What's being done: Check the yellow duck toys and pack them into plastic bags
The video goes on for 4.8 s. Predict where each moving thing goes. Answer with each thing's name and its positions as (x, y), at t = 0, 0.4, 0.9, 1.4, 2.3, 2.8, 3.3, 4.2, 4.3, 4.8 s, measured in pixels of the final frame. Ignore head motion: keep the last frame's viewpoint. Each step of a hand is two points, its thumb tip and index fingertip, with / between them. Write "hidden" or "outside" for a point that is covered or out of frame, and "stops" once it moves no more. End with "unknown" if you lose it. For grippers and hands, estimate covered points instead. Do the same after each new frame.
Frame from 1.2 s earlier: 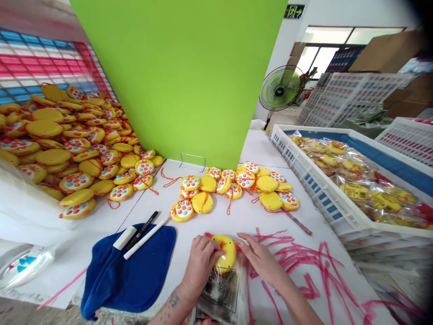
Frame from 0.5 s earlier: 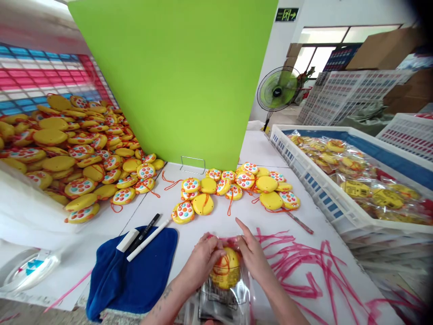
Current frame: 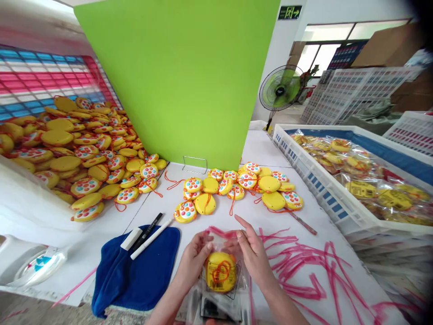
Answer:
yellow duck toy: (221, 272) (223, 271) (228, 275) (226, 273) (228, 268) (234, 258) hidden hidden hidden hidden
yellow duck toy: (185, 212) (185, 212) (185, 212) (185, 212) (185, 212) (185, 212) (185, 212) (213, 226) (211, 225) (221, 227)
clear plastic bag: (221, 269) (223, 271) (228, 274) (228, 270) (226, 270) (234, 258) hidden hidden hidden hidden
left hand: (211, 241)/(210, 235) (217, 241)/(220, 240) (220, 247)/(227, 246) (213, 243)/(216, 243) (209, 249)/(210, 252) (209, 241)/(210, 256) (213, 245)/(214, 255) (222, 266)/(225, 255) (223, 268)/(226, 254) (219, 270)/(223, 252)
right hand: (239, 231)/(236, 217) (232, 235)/(225, 222) (228, 229)/(225, 220) (291, 220)/(298, 214) (245, 240)/(244, 241) (249, 230)/(252, 239) (230, 212)/(226, 201) (206, 222)/(202, 214) (208, 230)/(202, 221) (228, 237)/(215, 219)

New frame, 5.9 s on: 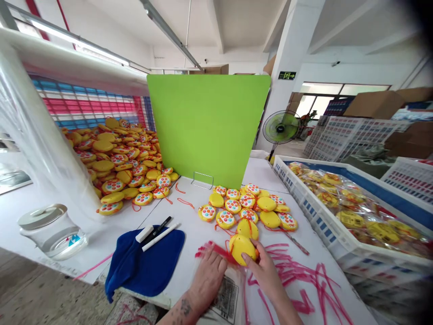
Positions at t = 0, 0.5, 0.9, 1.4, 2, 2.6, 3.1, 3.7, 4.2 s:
yellow duck toy: (243, 249) (238, 254) (224, 273) (225, 269) (224, 267) (220, 281) (223, 277) (225, 291) (223, 290)
clear plastic bag: (227, 291) (221, 314) (216, 302) (218, 299) (222, 294) (219, 255) (218, 240) (222, 260) (219, 259)
left hand: (221, 265)/(228, 268) (224, 266)/(227, 267) (220, 264)/(224, 262) (220, 264)/(222, 265) (220, 261)/(221, 264) (212, 248)/(210, 241) (220, 251)/(226, 254) (216, 254)/(218, 258) (218, 258)/(217, 262)
right hand: (244, 253)/(246, 240) (240, 257)/(242, 242) (219, 245)/(215, 249) (238, 258)/(236, 249) (239, 257)/(233, 241) (243, 251)/(241, 239) (222, 252)/(215, 238) (302, 292)/(299, 289) (250, 260)/(247, 262)

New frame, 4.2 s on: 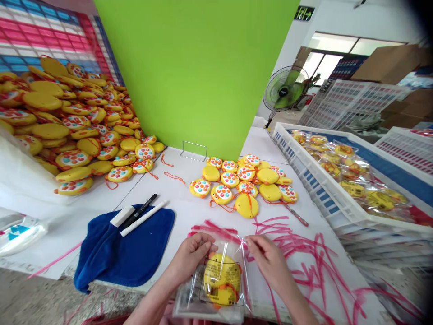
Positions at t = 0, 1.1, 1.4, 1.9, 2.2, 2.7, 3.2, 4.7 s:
yellow duck toy: (222, 279) (246, 249) (293, 232) (404, 193) stops
yellow duck toy: (247, 206) (247, 206) (247, 206) (242, 213) (244, 227) (225, 252) (222, 265) (220, 275)
clear plastic bag: (223, 274) (247, 249) hidden hidden hidden hidden hidden hidden
clear plastic bag: hidden (220, 275) (220, 275) (222, 280) (221, 282) (219, 286) (221, 284) (220, 279)
left hand: (215, 243)/(213, 244) (214, 248)/(210, 258) (218, 271)/(229, 251) (217, 254)/(219, 247) (221, 253)/(222, 251) (220, 249)/(225, 247) (220, 246)/(224, 249) (215, 240)/(220, 239)
right hand: (252, 240)/(247, 241) (267, 226)/(264, 216) (309, 206)/(319, 191) (240, 211)/(245, 194) (246, 215)/(247, 208) (231, 230)/(225, 223) (235, 235)/(229, 222) (222, 238)/(212, 224)

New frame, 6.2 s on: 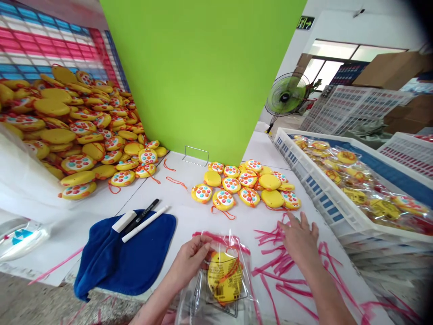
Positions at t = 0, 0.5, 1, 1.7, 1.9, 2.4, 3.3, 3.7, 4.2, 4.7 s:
yellow duck toy: (225, 276) (224, 277) (226, 275) (335, 204) (366, 184) hidden hidden hidden hidden hidden
yellow duck toy: (223, 200) (223, 200) (223, 200) (223, 200) (223, 200) (225, 213) (250, 221) (237, 232) (223, 272) (222, 268)
clear plastic bag: (225, 274) (223, 275) (226, 275) (335, 204) (366, 184) hidden hidden hidden hidden hidden
clear plastic bag: hidden hidden hidden (224, 285) (224, 285) (224, 285) (224, 287) (223, 288) (222, 296) (219, 289)
left hand: (213, 244)/(214, 245) (213, 247)/(213, 249) (207, 252)/(209, 257) (215, 262)/(220, 255) (216, 262)/(224, 247) (211, 269)/(216, 257) (216, 256)/(218, 256) (220, 255)/(224, 255) (220, 256)/(221, 257) (219, 256)/(220, 261)
right hand: (291, 233)/(279, 223) (234, 244)/(231, 245) (246, 249)/(246, 250) unknown

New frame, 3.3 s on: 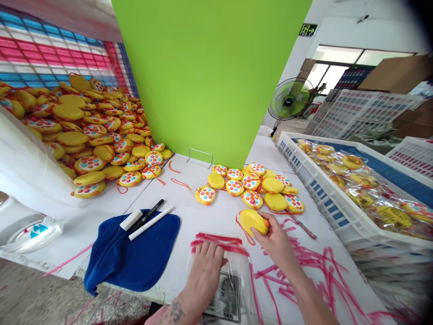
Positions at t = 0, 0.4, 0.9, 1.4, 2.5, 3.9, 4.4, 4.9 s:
yellow duck toy: (253, 222) (240, 232) (226, 272) (225, 268) (223, 276) (224, 280) (226, 275) (226, 265)
clear plastic bag: (227, 287) (226, 288) (225, 295) (222, 288) (222, 272) (224, 280) (227, 272) (228, 264)
left hand: (219, 257)/(221, 257) (223, 256)/(227, 255) (223, 256)/(224, 257) (222, 256)/(223, 261) (216, 240)/(214, 248) (216, 243)/(224, 237) (213, 240)/(218, 236) (217, 237)/(220, 241)
right hand: (254, 228)/(256, 213) (245, 240)/(242, 221) (223, 238)/(214, 235) (238, 244)/(232, 232) (244, 243)/(242, 225) (217, 234)/(219, 237) (273, 215)/(274, 216) (300, 220)/(293, 211)

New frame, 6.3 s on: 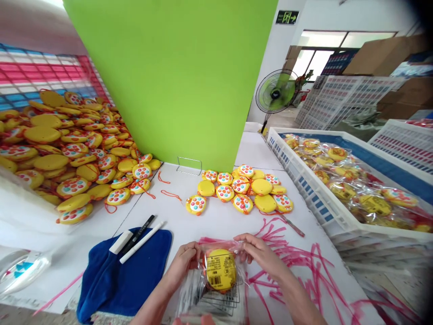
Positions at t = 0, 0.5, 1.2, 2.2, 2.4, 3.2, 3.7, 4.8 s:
yellow duck toy: (196, 205) (196, 205) (196, 205) (196, 205) (196, 205) (196, 205) (196, 205) (204, 213)
left hand: (200, 253)/(197, 259) (205, 255)/(203, 237) (209, 243)/(219, 233) (212, 243)/(216, 243) (212, 244)/(218, 243) (201, 250)/(202, 258) (215, 246)/(203, 248) (213, 256)/(217, 257)
right hand: (239, 242)/(234, 243) (236, 253)/(229, 237) (219, 269)/(216, 245) (237, 243)/(228, 244) (236, 244)/(231, 247) (245, 247)/(246, 249) (246, 241)/(244, 252) (207, 223)/(200, 208)

